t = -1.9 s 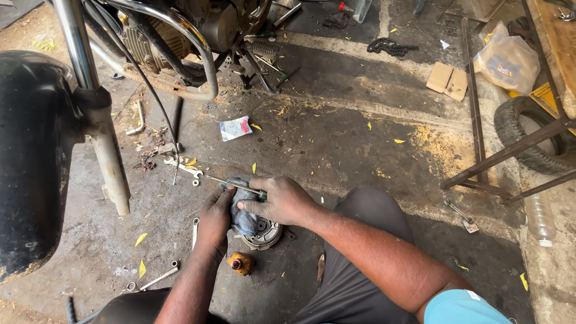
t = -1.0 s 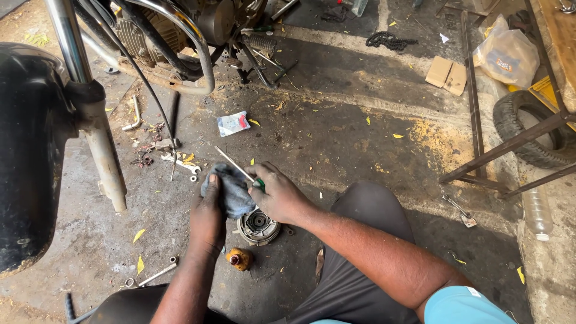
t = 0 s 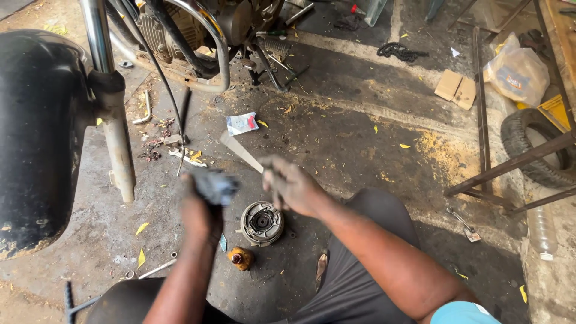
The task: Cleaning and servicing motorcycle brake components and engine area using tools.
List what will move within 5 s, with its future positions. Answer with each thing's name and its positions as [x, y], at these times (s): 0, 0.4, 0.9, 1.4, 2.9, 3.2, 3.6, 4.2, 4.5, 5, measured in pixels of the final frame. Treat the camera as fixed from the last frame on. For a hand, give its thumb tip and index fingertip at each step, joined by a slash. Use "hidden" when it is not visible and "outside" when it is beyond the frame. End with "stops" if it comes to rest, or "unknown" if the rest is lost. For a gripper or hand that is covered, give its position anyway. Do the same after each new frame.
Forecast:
blue-grey cloth rag: [216, 187] [264, 184] [207, 191] [209, 194] [225, 212] [230, 218] [235, 213] [246, 216] [247, 220] [247, 215]
green-handled screwdriver: [257, 166] [239, 155] [270, 181] [285, 221] [273, 184] [280, 170] [284, 158] [283, 165] [279, 170] [280, 162]
round drum brake panel with shoes: [262, 222] [262, 222] [262, 222] [271, 231] [114, 146] outside [14, 246] [13, 240] outside [98, 122]
left hand: [194, 180]/[214, 172] [267, 185]/[255, 160] [187, 174]/[194, 175] [197, 175]/[202, 180] [171, 172]/[196, 154] [186, 176]/[195, 170] [190, 170]/[207, 170] [193, 177]/[217, 166] [191, 184]/[219, 166] [191, 177]/[222, 163]
right hand: [264, 187]/[255, 174] [262, 175]/[249, 173] [269, 193]/[270, 189] [280, 239]/[290, 232] [258, 140]/[248, 142] [268, 148]/[259, 153] [277, 144]/[266, 154] [275, 145]/[264, 155] [272, 145]/[262, 153] [272, 149]/[262, 157]

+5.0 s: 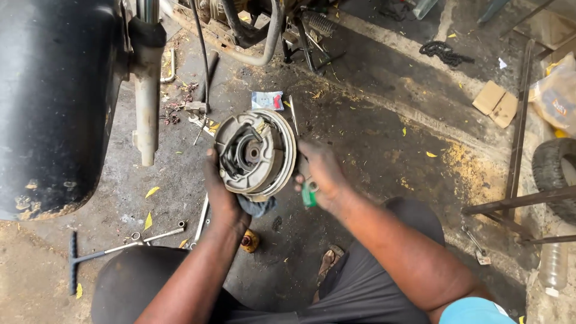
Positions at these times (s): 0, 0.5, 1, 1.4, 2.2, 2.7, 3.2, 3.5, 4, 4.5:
blue-grey cloth rag: [257, 205] [263, 204] [256, 209] [255, 204] [262, 218] [258, 211] [257, 214] [265, 203] [247, 197] [252, 190]
green-handled screwdriver: [301, 157] [301, 147] [307, 155] [327, 140] [347, 126] [339, 126] [346, 125] [378, 100] [395, 108] [340, 174]
round drum brake panel with shoes: [256, 154] [259, 150] [260, 152] [271, 143] [296, 154] [287, 148] [296, 149] [273, 139] [245, 128] [243, 127]
left hand: [209, 154]/[242, 145] [212, 151]/[243, 138] [201, 157]/[231, 144] [202, 149]/[234, 144] [270, 167]/[280, 164] [249, 152]/[269, 159] [262, 159]/[278, 161] [246, 147]/[265, 156] [212, 138]/[233, 139] [214, 135]/[235, 138]
right hand: [297, 142]/[284, 148] [299, 143]/[292, 136] [299, 142]/[287, 143] [314, 126]/[301, 139] [332, 123]/[321, 128] [327, 129]/[321, 134] [333, 120]/[325, 126] [368, 97]/[371, 67] [390, 123]/[375, 123] [294, 177]/[288, 178]

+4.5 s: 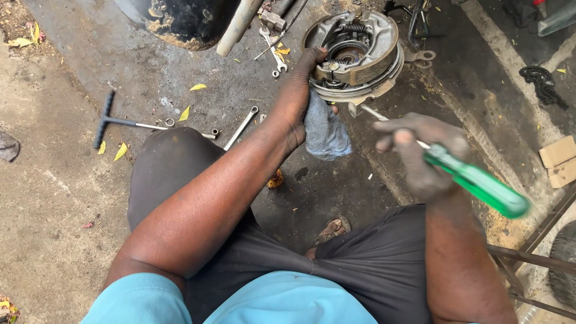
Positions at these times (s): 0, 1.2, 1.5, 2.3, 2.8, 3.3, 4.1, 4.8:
blue-grey cloth rag: [326, 129] [295, 142] [298, 133] [285, 135] [289, 128] [298, 131] [301, 133] [297, 128]
green-handled screwdriver: [432, 151] [328, 143] [336, 120] stops
round drum brake panel with shoes: [353, 56] [336, 74] [321, 70] [315, 77] [313, 60] [332, 67] [327, 67] [317, 64]
blue and white hacksaw blade: [263, 118] hidden hidden [351, 156] [408, 141] [350, 156] [427, 125] [416, 121]
left hand: [322, 50]/[332, 66] [309, 73]/[320, 70] [299, 67]/[305, 75] [298, 71]/[298, 88] [292, 55]/[302, 70] [312, 59]/[320, 78] [302, 53]/[320, 68] [297, 55]/[310, 70]
right hand: [408, 130]/[392, 129] [390, 161]/[391, 163] [389, 150]/[391, 151] [342, 150]/[343, 146] [380, 147]/[383, 138] [336, 142]/[336, 133] [411, 111]/[400, 112] [406, 117]/[399, 106]

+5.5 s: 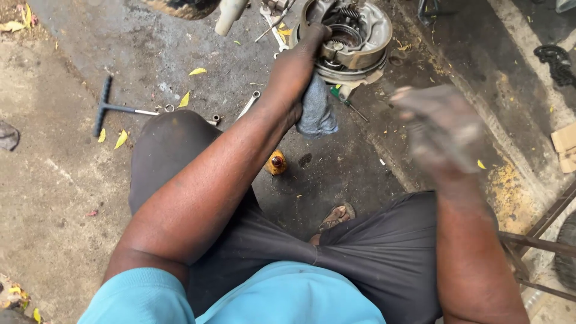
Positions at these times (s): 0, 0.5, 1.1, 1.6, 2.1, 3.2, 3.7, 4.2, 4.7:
blue-grey cloth rag: [316, 110] [306, 113] [291, 119] [289, 106] [316, 101] hidden [297, 115] [305, 122] [313, 131]
round drum brake panel with shoes: [345, 39] [362, 43] [372, 92] [346, 73] [369, 130] [374, 145] [353, 84] [344, 64] [353, 64]
blue and white hacksaw blade: [436, 135] [450, 138] [540, 179] [512, 162] [525, 129] [499, 92] [494, 90] [535, 110] [547, 125]
left hand: [325, 31]/[334, 49] [328, 34]/[335, 48] [326, 74]/[347, 59] [318, 58]/[332, 36] [334, 135]/[341, 112] [361, 156]/[362, 117] [324, 72]/[309, 64] [308, 35]/[323, 39] [321, 43]/[332, 56]
right hand: [402, 100]/[403, 94] [419, 110]/[418, 112] [462, 174]/[471, 164] [462, 146]/[460, 142] [472, 115]/[479, 97] [441, 108]/[446, 103] [433, 93]/[436, 93] [492, 83]/[489, 91] [506, 94]/[513, 97]

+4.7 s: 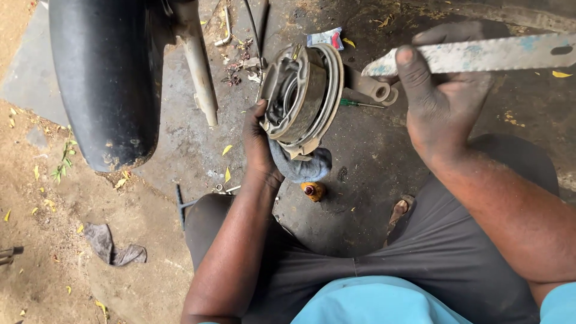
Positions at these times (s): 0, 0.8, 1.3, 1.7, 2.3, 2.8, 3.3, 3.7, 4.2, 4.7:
blue-grey cloth rag: [301, 165] [318, 163] [312, 158] [306, 157] [305, 155] [293, 158] [288, 159] [284, 163] [266, 174] [266, 170]
round drum brake panel with shoes: [300, 95] [321, 92] [313, 88] [307, 89] [309, 88] [311, 89] [305, 91] [310, 94] [316, 129] [311, 127]
blue and white hacksaw blade: [472, 56] [452, 24] [405, 83] [396, 88] [393, 108] [414, 106] [424, 105] [441, 96] [452, 79] [450, 65]
left hand: [261, 102]/[282, 100] [281, 105]/[301, 106] [277, 102]/[296, 104] [274, 102]/[290, 100] [275, 98]/[290, 99] [270, 98]/[281, 94] [264, 102]/[281, 98] [263, 104]/[276, 98] [271, 131]/[286, 96] [272, 138]/[276, 92]
right hand: [406, 58]/[424, 50] [425, 22]/[437, 13] [347, 99]/[354, 88] [339, 105]/[343, 102] [341, 120]/[345, 115] [363, 123]/[366, 115] [366, 124]/[372, 117] [381, 116]/[388, 106] [404, 122]/[399, 107] [404, 103]/[403, 98]

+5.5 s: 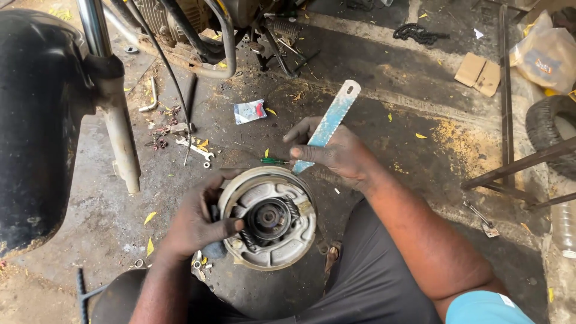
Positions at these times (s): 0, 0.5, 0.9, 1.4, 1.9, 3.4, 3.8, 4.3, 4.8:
blue-grey cloth rag: [214, 247] [226, 256] [236, 255] [239, 250] [238, 244] [228, 215] [226, 209] [230, 204] [230, 201]
round drum brake panel with shoes: [267, 218] [281, 227] [289, 239] [289, 231] [290, 215] [237, 159] [228, 153] [222, 147] [223, 141]
blue and white hacksaw blade: [327, 126] [313, 129] [311, 134] [316, 125] [325, 110] [328, 114] [320, 120] [306, 129] [296, 145]
left hand: [241, 225]/[240, 175] [260, 235]/[266, 186] [279, 239]/[281, 192] [280, 240]/[279, 187] [275, 218]/[268, 169] [203, 172]/[209, 152] [189, 167]/[198, 147] [188, 163]/[200, 154] [186, 162]/[201, 150]
right hand: [294, 156]/[288, 142] [290, 167]/[291, 148] [298, 169]/[302, 156] [307, 162]/[308, 151] [311, 143]/[316, 136] [289, 130]/[296, 133] [280, 132]/[283, 127] [271, 142]/[270, 141] [257, 156]/[264, 147]

